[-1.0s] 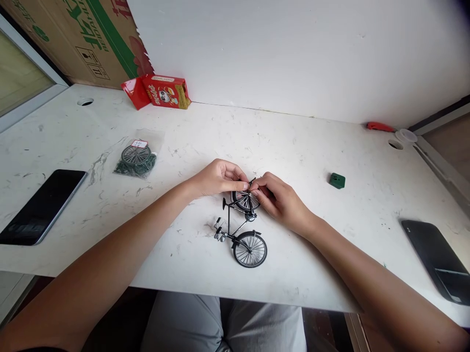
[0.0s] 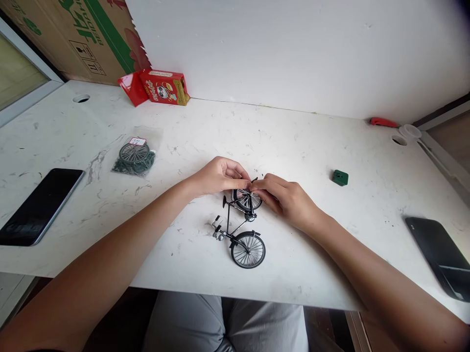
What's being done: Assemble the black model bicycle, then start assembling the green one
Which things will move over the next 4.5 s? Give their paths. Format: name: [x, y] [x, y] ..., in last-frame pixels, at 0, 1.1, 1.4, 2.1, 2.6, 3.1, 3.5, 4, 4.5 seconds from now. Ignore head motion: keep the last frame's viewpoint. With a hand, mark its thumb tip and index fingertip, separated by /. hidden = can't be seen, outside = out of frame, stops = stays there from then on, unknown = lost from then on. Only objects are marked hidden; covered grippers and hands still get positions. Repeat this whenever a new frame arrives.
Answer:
right hand: [258, 194]/[251, 191] [260, 190]/[256, 190] [260, 191]/[256, 189] [258, 192]/[256, 192] [255, 188]/[256, 191] stops

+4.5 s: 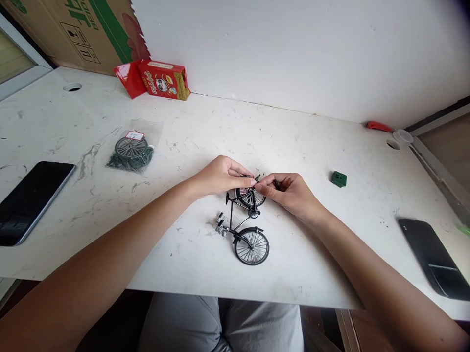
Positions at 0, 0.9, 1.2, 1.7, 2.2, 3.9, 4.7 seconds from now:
black model bicycle: [243, 219] [241, 222] [242, 222] [231, 204] [235, 210] [242, 213] [245, 215]
left hand: [257, 184]/[255, 178] [257, 184]/[256, 179] [258, 183]/[257, 179] [243, 170]/[239, 166] [246, 177]/[240, 173] [256, 181]/[247, 178] [255, 183]/[248, 178]
right hand: [255, 187]/[256, 191] [264, 192]/[250, 188] [265, 192]/[252, 188] [271, 180]/[264, 178] [276, 185]/[268, 189] unknown

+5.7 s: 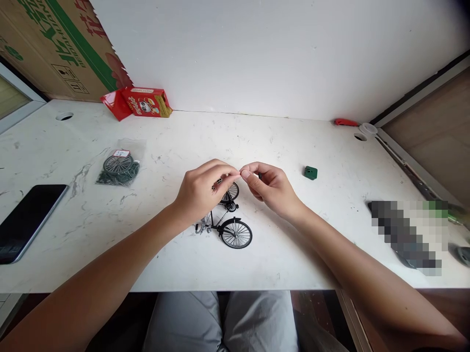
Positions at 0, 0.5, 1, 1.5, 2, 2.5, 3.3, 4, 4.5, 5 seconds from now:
black model bicycle: [224, 212] [224, 212] [224, 212] [224, 212] [223, 215] [235, 218] [237, 212] [235, 213] stops
tiny metal screw: [240, 174] [238, 179] [238, 181] [236, 185] hidden hidden hidden hidden hidden hidden
left hand: [237, 176]/[239, 177] [241, 177]/[236, 183] [241, 182]/[239, 187] [223, 181]/[225, 178] [224, 178]/[224, 182] [232, 183]/[231, 185] stops
right hand: [243, 171]/[240, 178] [246, 185]/[238, 179] [246, 187]/[240, 183] [239, 187]/[238, 190] [237, 189]/[236, 190] [241, 188]/[240, 188] [243, 184]/[240, 186] [241, 188]/[237, 190] [239, 189]/[235, 190] [240, 187]/[238, 187]

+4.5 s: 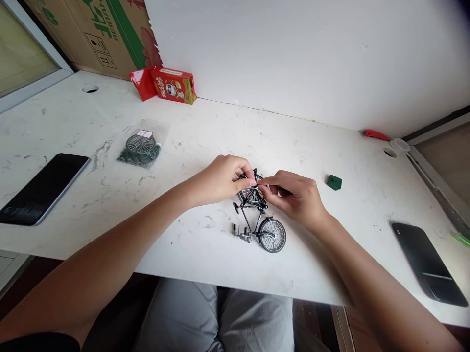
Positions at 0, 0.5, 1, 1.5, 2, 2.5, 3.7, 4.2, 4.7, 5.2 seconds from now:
black model bicycle: [256, 214] [259, 213] [260, 212] [263, 208] [264, 207] [261, 211] [256, 212] [254, 207] [225, 197] [237, 209]
left hand: [255, 182]/[253, 183] [256, 179]/[254, 181] [258, 180]/[253, 181] [259, 176]/[253, 177] [260, 176]/[254, 177] [260, 179]/[254, 181] [258, 179]/[255, 181] [251, 175]/[247, 177] [234, 165]/[228, 164] [254, 169]/[249, 167]
right hand: [264, 188]/[258, 189] [265, 187]/[264, 186] [262, 184]/[263, 186] [266, 184]/[269, 186] [269, 181]/[269, 182] [268, 186]/[263, 184] [267, 187]/[260, 182] [267, 180]/[261, 176] [267, 175]/[265, 181] [255, 179]/[253, 192]

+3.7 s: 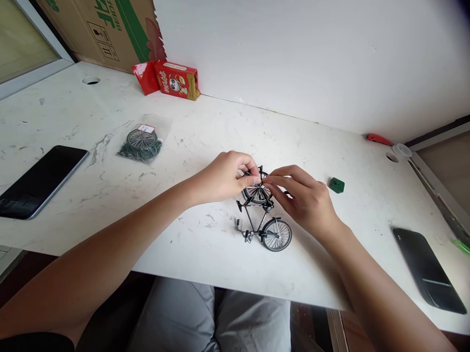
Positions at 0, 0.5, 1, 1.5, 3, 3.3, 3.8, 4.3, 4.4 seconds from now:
black model bicycle: [261, 213] [257, 208] [228, 196] [239, 208] [241, 205] [242, 206] [241, 206] [231, 189] [222, 179]
left hand: [262, 179]/[258, 181] [254, 175]/[250, 176] [237, 164]/[232, 162] [259, 168]/[253, 167] [266, 164]/[259, 174] [267, 165]/[260, 174] [267, 165]/[258, 175] [256, 141]/[251, 155] [250, 133]/[245, 150]
right hand: [271, 187]/[264, 182] [270, 180]/[265, 176] [272, 176]/[269, 181] [260, 179]/[256, 192] [265, 177]/[264, 190] [265, 177]/[264, 190] [265, 177]/[263, 190] [270, 174]/[263, 184] [261, 181]/[259, 185]

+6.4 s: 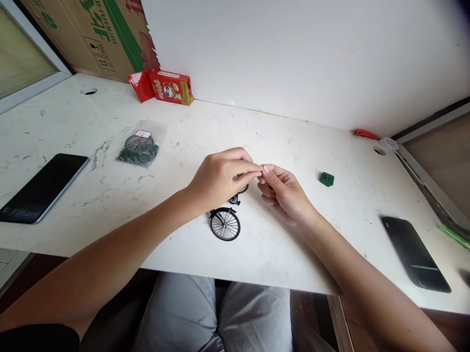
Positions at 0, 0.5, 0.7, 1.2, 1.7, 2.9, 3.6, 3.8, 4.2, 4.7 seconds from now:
tiny metal screw: [262, 168] [262, 171] [263, 173] [263, 174] [267, 171] [255, 177] [256, 171] [255, 175] stops
left hand: [260, 172]/[265, 175] [258, 171]/[261, 175] [261, 172]/[262, 173] [264, 176]/[261, 173] [264, 173]/[266, 174] [263, 177]/[257, 186] [257, 170]/[253, 185] [258, 172]/[249, 188] [260, 179]/[259, 187] [268, 177]/[257, 190]
right hand: [264, 165]/[264, 182] [266, 168]/[264, 183] [264, 172]/[263, 181] [267, 173]/[262, 181] [270, 170]/[264, 178] [261, 181]/[258, 175] [261, 179]/[256, 172] [260, 180]/[257, 178] [258, 184]/[257, 184] [261, 183]/[258, 179]

